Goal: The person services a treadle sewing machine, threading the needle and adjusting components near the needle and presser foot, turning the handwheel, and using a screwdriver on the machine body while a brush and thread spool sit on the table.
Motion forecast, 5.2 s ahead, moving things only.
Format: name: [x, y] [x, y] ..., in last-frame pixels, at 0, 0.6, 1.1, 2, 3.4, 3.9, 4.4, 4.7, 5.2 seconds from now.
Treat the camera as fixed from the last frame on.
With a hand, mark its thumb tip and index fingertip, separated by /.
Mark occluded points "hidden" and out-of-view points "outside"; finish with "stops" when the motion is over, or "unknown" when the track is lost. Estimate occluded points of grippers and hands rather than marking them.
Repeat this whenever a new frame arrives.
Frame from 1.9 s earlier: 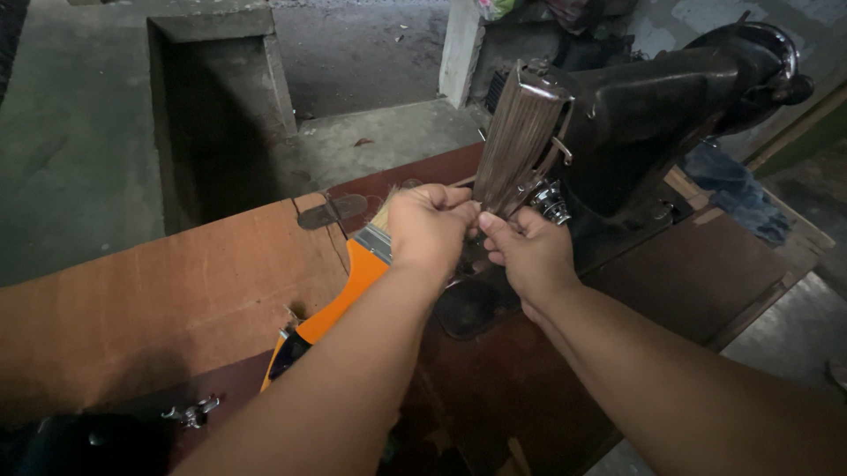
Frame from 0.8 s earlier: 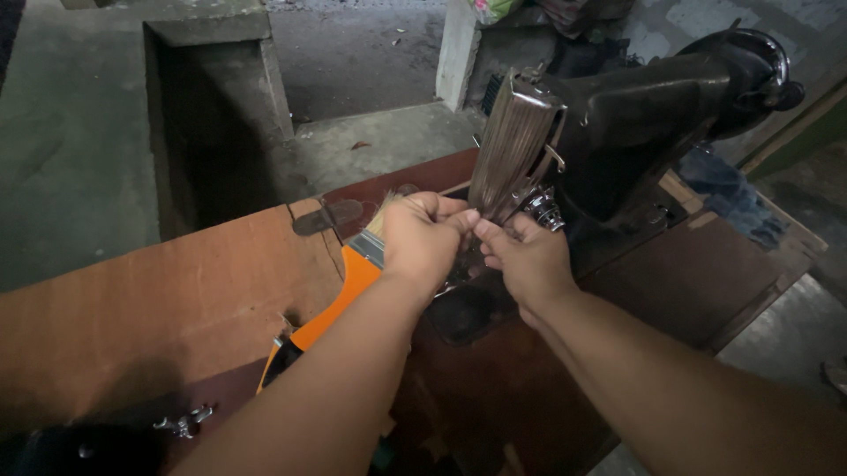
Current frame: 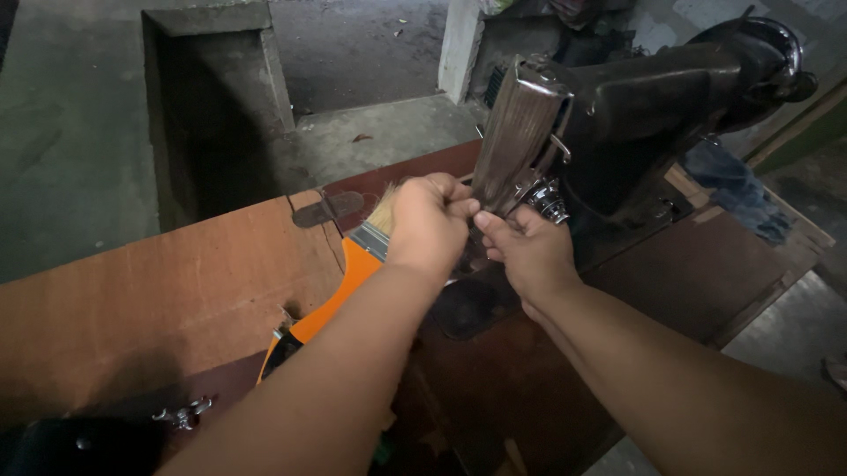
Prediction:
left hand: [469, 205]/[468, 200] [477, 195]/[479, 198] [475, 210]/[462, 185] [475, 213]/[468, 223] [482, 200]/[479, 194] [466, 200]/[471, 199] [471, 202]/[477, 206] [473, 200]/[477, 206] [472, 197]/[469, 208]

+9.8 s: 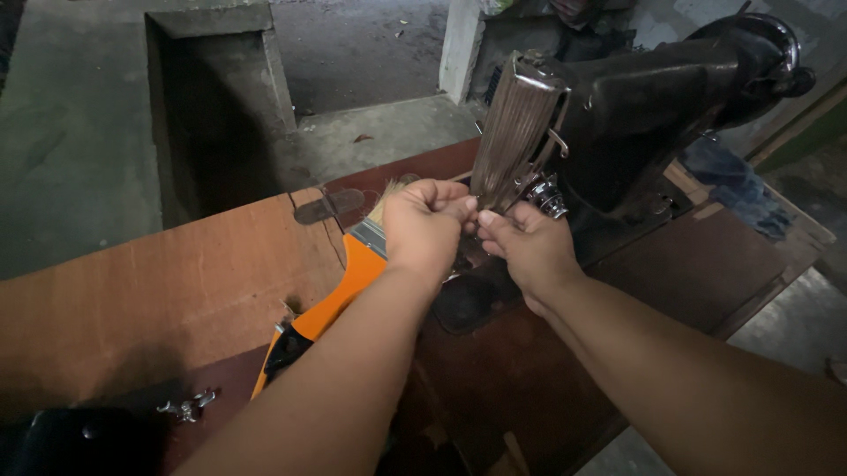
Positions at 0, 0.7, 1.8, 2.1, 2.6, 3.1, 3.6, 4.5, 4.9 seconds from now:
left hand: [474, 200]/[470, 192] [469, 201]/[469, 193] [460, 192]/[466, 213] [468, 203]/[461, 203] [470, 193]/[469, 207] [481, 200]/[449, 185] [469, 201]/[450, 194] [468, 201]/[473, 186] [468, 199]/[469, 190]

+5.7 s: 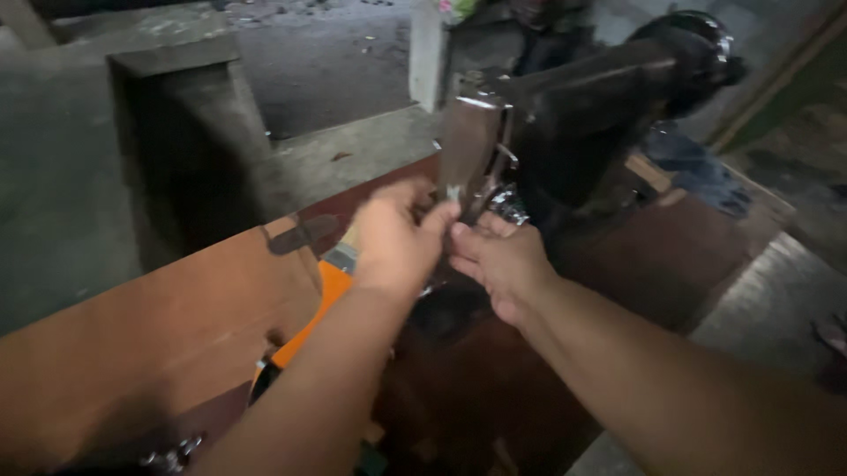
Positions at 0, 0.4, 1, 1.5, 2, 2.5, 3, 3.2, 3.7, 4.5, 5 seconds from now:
left hand: [446, 212]/[429, 194] [483, 132]/[472, 123] [504, 128]/[470, 83] [450, 214]/[453, 225] [447, 215]/[442, 217] [451, 206]/[445, 215] [440, 199]/[437, 229] [444, 207]/[447, 224] [442, 208]/[446, 227] [449, 211]/[448, 216] [447, 211]/[449, 234]
right hand: [456, 226]/[453, 219] [457, 228]/[459, 216] [461, 236]/[462, 216] [476, 220]/[475, 217] [474, 220]/[467, 213] stops

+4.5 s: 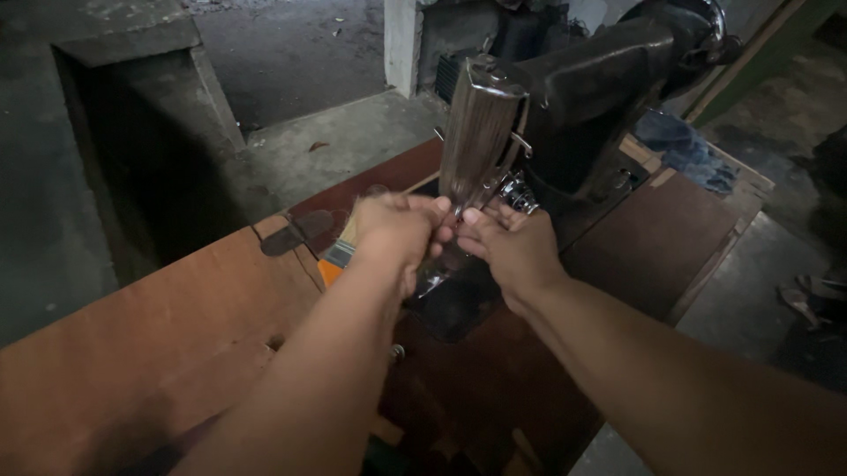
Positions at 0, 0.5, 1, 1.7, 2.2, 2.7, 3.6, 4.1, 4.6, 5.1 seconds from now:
left hand: [447, 202]/[445, 206] [445, 201]/[448, 224] [455, 210]/[427, 184] [443, 209]/[442, 176] [438, 208]/[440, 196] [444, 193]/[442, 202] [449, 197]/[440, 198] [446, 188]/[448, 205] [431, 208]/[434, 209] [440, 213]/[435, 210]
right hand: [472, 213]/[465, 206] [471, 213]/[465, 203] [471, 211]/[463, 203] [471, 222]/[469, 207] [484, 234]/[479, 224] [479, 218]/[468, 209] [479, 223]/[469, 213] [485, 220]/[473, 217] stops

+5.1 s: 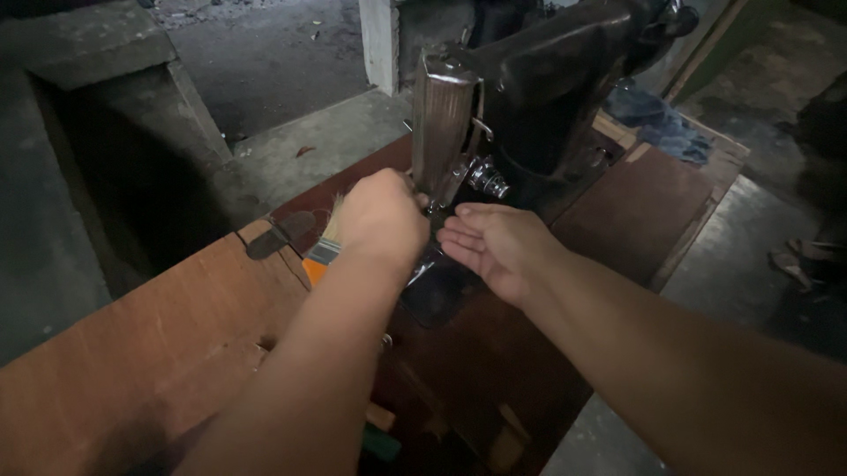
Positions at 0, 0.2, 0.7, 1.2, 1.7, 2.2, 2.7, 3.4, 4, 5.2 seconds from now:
chrome presser foot: [182, 473] [182, 473] [182, 473] [182, 473] [182, 473] [182, 473] hidden hidden hidden [373, 260]
left hand: [419, 204]/[414, 202] [409, 223]/[407, 207] [417, 208]/[425, 190] [329, 283]/[340, 277] [409, 291]/[411, 279] [426, 318]/[426, 314] [350, 366]/[354, 347] [214, 429]/[226, 417] [238, 361]/[241, 341] [382, 260]/[378, 244]
right hand: [465, 211]/[456, 211] [466, 214]/[457, 211] [456, 207]/[448, 207] [462, 230]/[456, 227] [438, 236]/[430, 234] [416, 267]/[401, 266] [408, 303]/[397, 298] [302, 380]/[294, 367] [325, 343]/[318, 333] [449, 254]/[435, 240]

